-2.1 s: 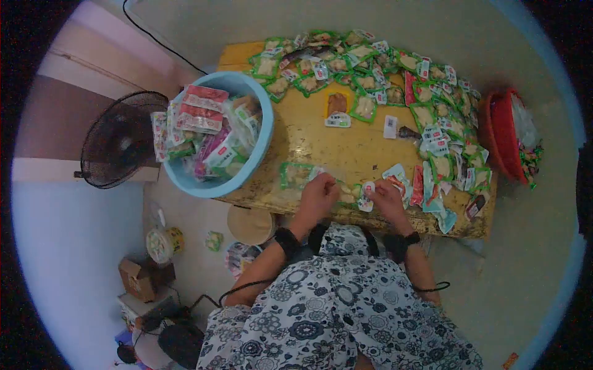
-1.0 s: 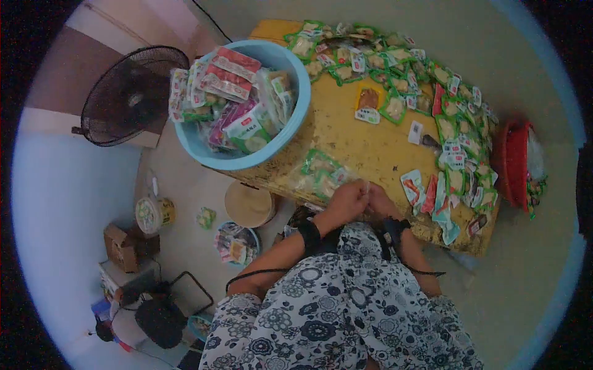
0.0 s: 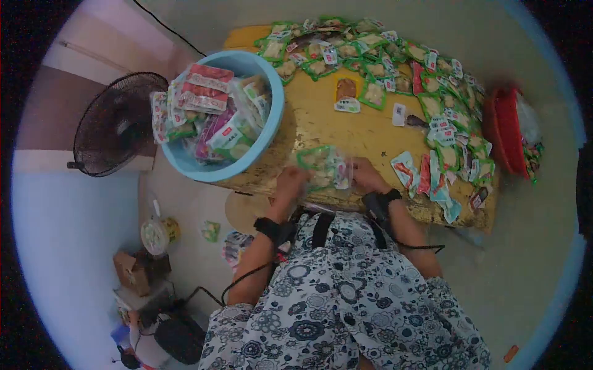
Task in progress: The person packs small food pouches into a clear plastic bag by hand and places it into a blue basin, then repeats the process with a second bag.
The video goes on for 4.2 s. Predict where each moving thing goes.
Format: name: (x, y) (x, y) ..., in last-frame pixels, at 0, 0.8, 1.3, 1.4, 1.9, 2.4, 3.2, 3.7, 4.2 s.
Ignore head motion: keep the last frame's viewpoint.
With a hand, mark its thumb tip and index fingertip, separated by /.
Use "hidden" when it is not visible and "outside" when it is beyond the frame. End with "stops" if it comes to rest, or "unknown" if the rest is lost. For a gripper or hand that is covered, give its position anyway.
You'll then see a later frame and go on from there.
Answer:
green food pouch: (399, 83) (399, 83) (399, 83) (399, 83) (399, 87) (399, 91) (378, 173) (370, 178) (345, 164)
left hand: (312, 173)/(306, 175) (313, 165)/(303, 156) (309, 166)/(297, 143) (307, 165)/(294, 146) (305, 173)/(291, 158) (310, 168)/(298, 147) (361, 175)/(341, 167) (348, 171)/(340, 169) (350, 171)/(343, 169)
right hand: (341, 170)/(344, 172) (343, 162)/(341, 152) (367, 145)/(366, 143) (376, 135)/(376, 132) (387, 89)/(405, 73) (403, 97)/(405, 91) (386, 182)/(394, 168) (391, 181)/(387, 179) (351, 163)/(346, 161)

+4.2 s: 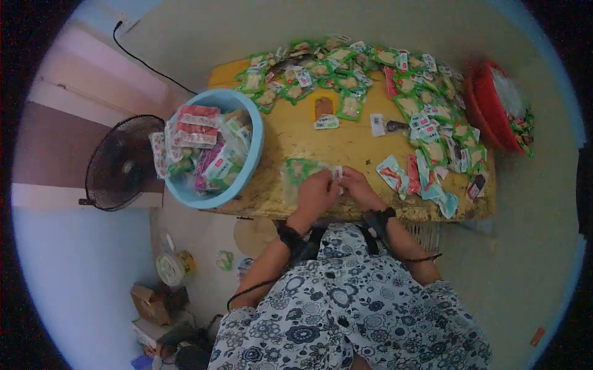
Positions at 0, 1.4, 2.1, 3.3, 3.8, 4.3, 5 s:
green food pouch: (334, 179) (326, 188) (325, 189) hidden hidden hidden hidden
green food pouch: (351, 82) (351, 82) (351, 83) (357, 179) (334, 182) (309, 190) hidden
left hand: (336, 184)/(329, 183) (312, 186)/(310, 182) (314, 185)/(311, 181) (340, 186)/(329, 183) (340, 188)/(335, 187) (337, 190)/(331, 191) (324, 175)/(320, 159)
right hand: (338, 177)/(333, 175) (372, 101)/(371, 102) (362, 86)/(368, 74) (371, 186)/(368, 178) (343, 185)/(339, 181) (337, 195)/(336, 195) (352, 200)/(358, 205)

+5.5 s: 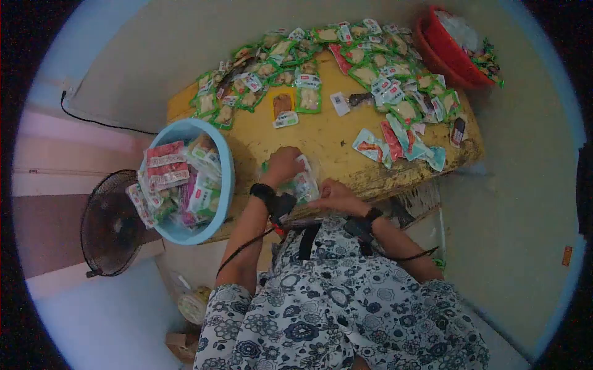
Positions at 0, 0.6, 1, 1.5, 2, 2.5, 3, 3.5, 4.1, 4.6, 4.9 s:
clear plastic bag: (295, 179) (288, 173) (287, 169) (283, 171) (288, 172) (289, 171) (296, 174) (295, 178) (298, 186) stops
left hand: (303, 168)/(299, 157) (271, 180)/(266, 177) (263, 169)/(258, 168) (255, 172)/(251, 163) (288, 190)/(278, 165) (285, 181)/(284, 173) (281, 175)/(286, 171) (299, 196)/(287, 180) (295, 199)/(292, 186) (275, 190)/(274, 180) (267, 193)/(262, 190)
right hand: (316, 199)/(323, 197) (317, 158)/(320, 154) (306, 145)/(303, 130) (312, 164)/(311, 154) (314, 159)/(303, 143) (313, 158)/(317, 125) (307, 178)/(308, 158) (314, 187)/(310, 164) (314, 189)/(305, 175) (315, 169)/(314, 165) (320, 166)/(320, 162)

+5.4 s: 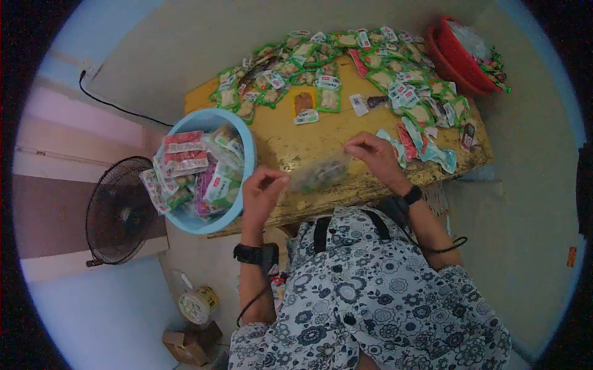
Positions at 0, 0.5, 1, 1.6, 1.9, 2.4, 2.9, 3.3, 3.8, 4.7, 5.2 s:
clear plastic bag: (320, 173) (317, 171) (329, 162) (321, 169) (321, 165) (320, 162) (320, 160) (320, 161) (327, 166) (291, 162) (179, 204)
left hand: (286, 181)/(282, 179) (285, 179)/(280, 177) (339, 158)/(334, 150) (286, 174)/(284, 171) (285, 171)/(286, 169) (291, 168)/(293, 156) (292, 159)/(297, 157) (293, 160)/(292, 157) (327, 167)/(323, 142) (259, 165)/(269, 172) (158, 213)/(168, 217)
right hand: (351, 150)/(349, 148) (348, 145)/(347, 144) (350, 148)/(350, 144) (358, 147)/(355, 144) (358, 143)/(353, 141) (356, 143)/(353, 143) (348, 146)/(344, 145) (343, 144)/(348, 153) (338, 154)/(346, 154) (353, 160)/(353, 162) (356, 160)/(356, 162)

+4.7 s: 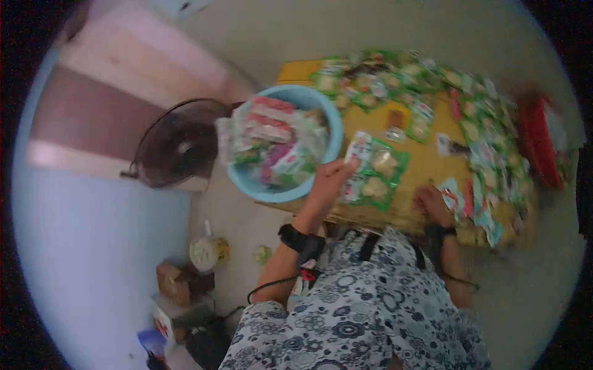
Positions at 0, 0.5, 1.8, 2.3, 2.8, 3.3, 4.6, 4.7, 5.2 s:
clear plastic bag: (374, 172) (248, 163) (270, 169) stops
clear plastic bag: hidden hidden hidden (386, 232) (395, 227) (424, 225) (357, 187) (360, 189) (373, 188)
left hand: (351, 163)/(355, 173) (225, 162)/(232, 170) (309, 157)/(302, 141) (362, 170)/(366, 159) (362, 177)/(363, 167) (415, 228)/(421, 203) (383, 191)/(375, 192) (385, 192)/(378, 193) (392, 196)/(393, 197)
right hand: (420, 193)/(418, 194) (422, 194)/(420, 195) (418, 243)/(418, 236) (407, 239)/(409, 235) (426, 233)/(425, 230) (437, 208)/(437, 204) (379, 188)/(379, 191) (392, 182)/(389, 187) (397, 189)/(395, 193)

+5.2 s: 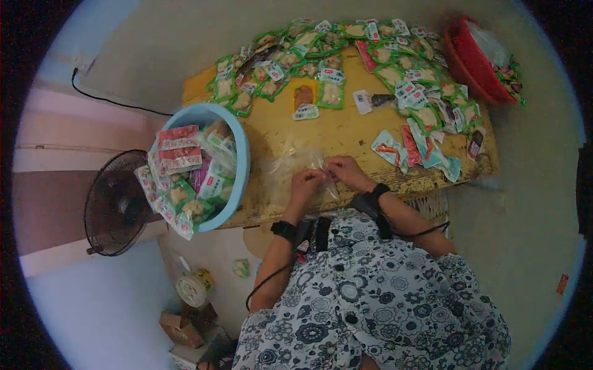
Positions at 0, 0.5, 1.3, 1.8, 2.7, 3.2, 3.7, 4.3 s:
green food pouch: (427, 118) (427, 118) (427, 118) (427, 118) (431, 111) (413, 102) (366, 129) (344, 161)
right hand: (326, 165)/(326, 170) (325, 169)/(324, 171) (333, 165)/(332, 167) (347, 159)/(349, 161) (431, 114)/(434, 94) (417, 108)/(417, 93) (385, 130)/(383, 128) (357, 164)/(357, 157)

